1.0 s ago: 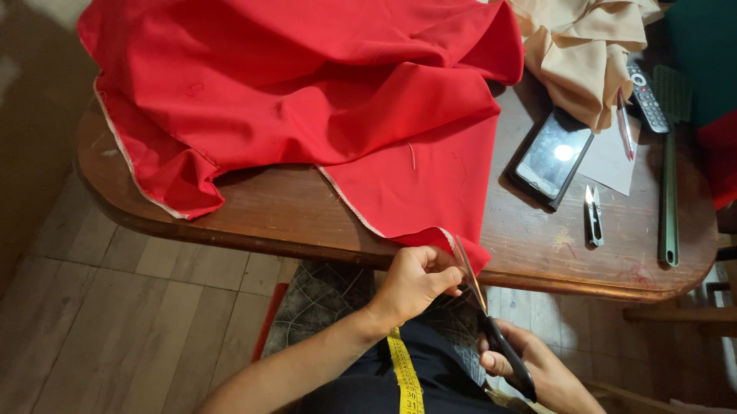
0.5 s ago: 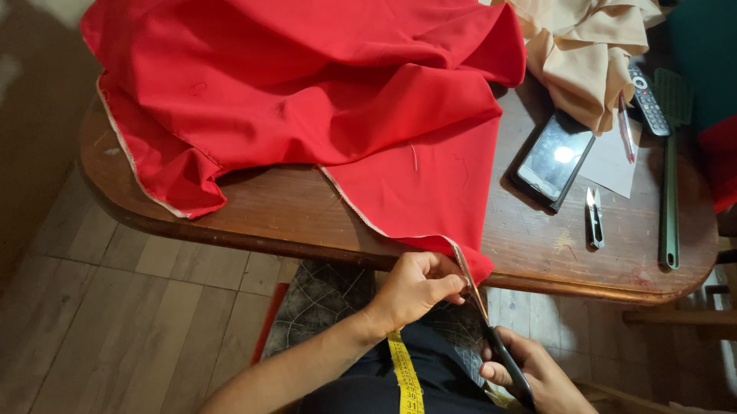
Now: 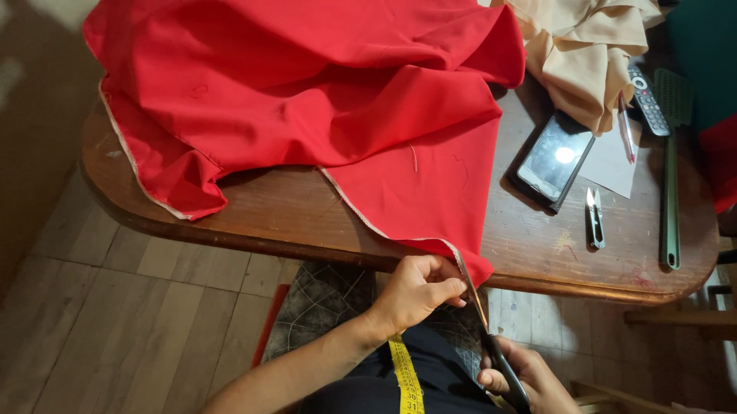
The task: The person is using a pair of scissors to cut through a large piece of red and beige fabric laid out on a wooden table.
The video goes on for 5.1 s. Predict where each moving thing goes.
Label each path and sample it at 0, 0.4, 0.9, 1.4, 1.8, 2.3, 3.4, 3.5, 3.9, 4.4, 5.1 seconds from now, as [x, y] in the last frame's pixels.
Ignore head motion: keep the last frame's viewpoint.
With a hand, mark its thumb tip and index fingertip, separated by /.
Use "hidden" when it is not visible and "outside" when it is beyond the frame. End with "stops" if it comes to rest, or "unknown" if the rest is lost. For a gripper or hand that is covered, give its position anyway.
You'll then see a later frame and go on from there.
black-handled scissors: [485, 330] [483, 335] [483, 341] [482, 348] [478, 344] [476, 347] [474, 346] [474, 347] [471, 346] [462, 337] [454, 333]
left hand: [466, 283]/[464, 285] [463, 287]/[461, 288] [462, 296]/[462, 298] [450, 288]/[448, 291] [449, 294]/[446, 295] [445, 297]/[447, 298] [440, 299]/[439, 298] [434, 296]/[433, 294] [427, 289]/[429, 291] [426, 293]/[429, 292] [424, 296]/[424, 299]
right hand: [477, 374]/[488, 373] [478, 380]/[489, 376] [478, 387]/[488, 382] [485, 395]/[495, 393] [479, 392]/[488, 383] [481, 395]/[489, 389] [477, 393]/[484, 389] [478, 395]/[484, 392] [478, 393]/[472, 384] [460, 380]/[456, 366] [447, 377]/[457, 367]

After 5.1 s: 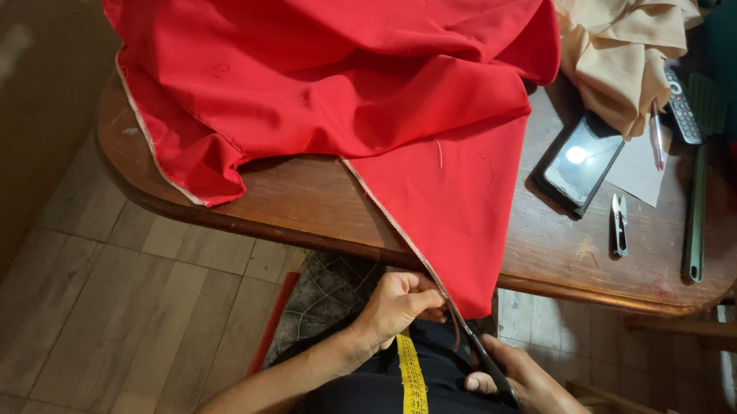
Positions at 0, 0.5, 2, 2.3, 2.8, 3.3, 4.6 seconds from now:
black-handled scissors: [470, 335] [467, 335] [454, 324] [452, 321] [450, 320] [443, 315] [430, 306]
left hand: [444, 296]/[443, 299] [442, 298]/[440, 300] [435, 303]/[433, 305] [434, 304]/[433, 306] [431, 306]/[431, 305] [424, 307]/[426, 308] [415, 311]/[417, 312]
right hand: [462, 378]/[471, 369] [461, 373]/[458, 363] [444, 357]/[442, 352] [442, 352]/[451, 354] [442, 353]/[452, 356] [433, 343]/[448, 351] [424, 335]/[430, 337]

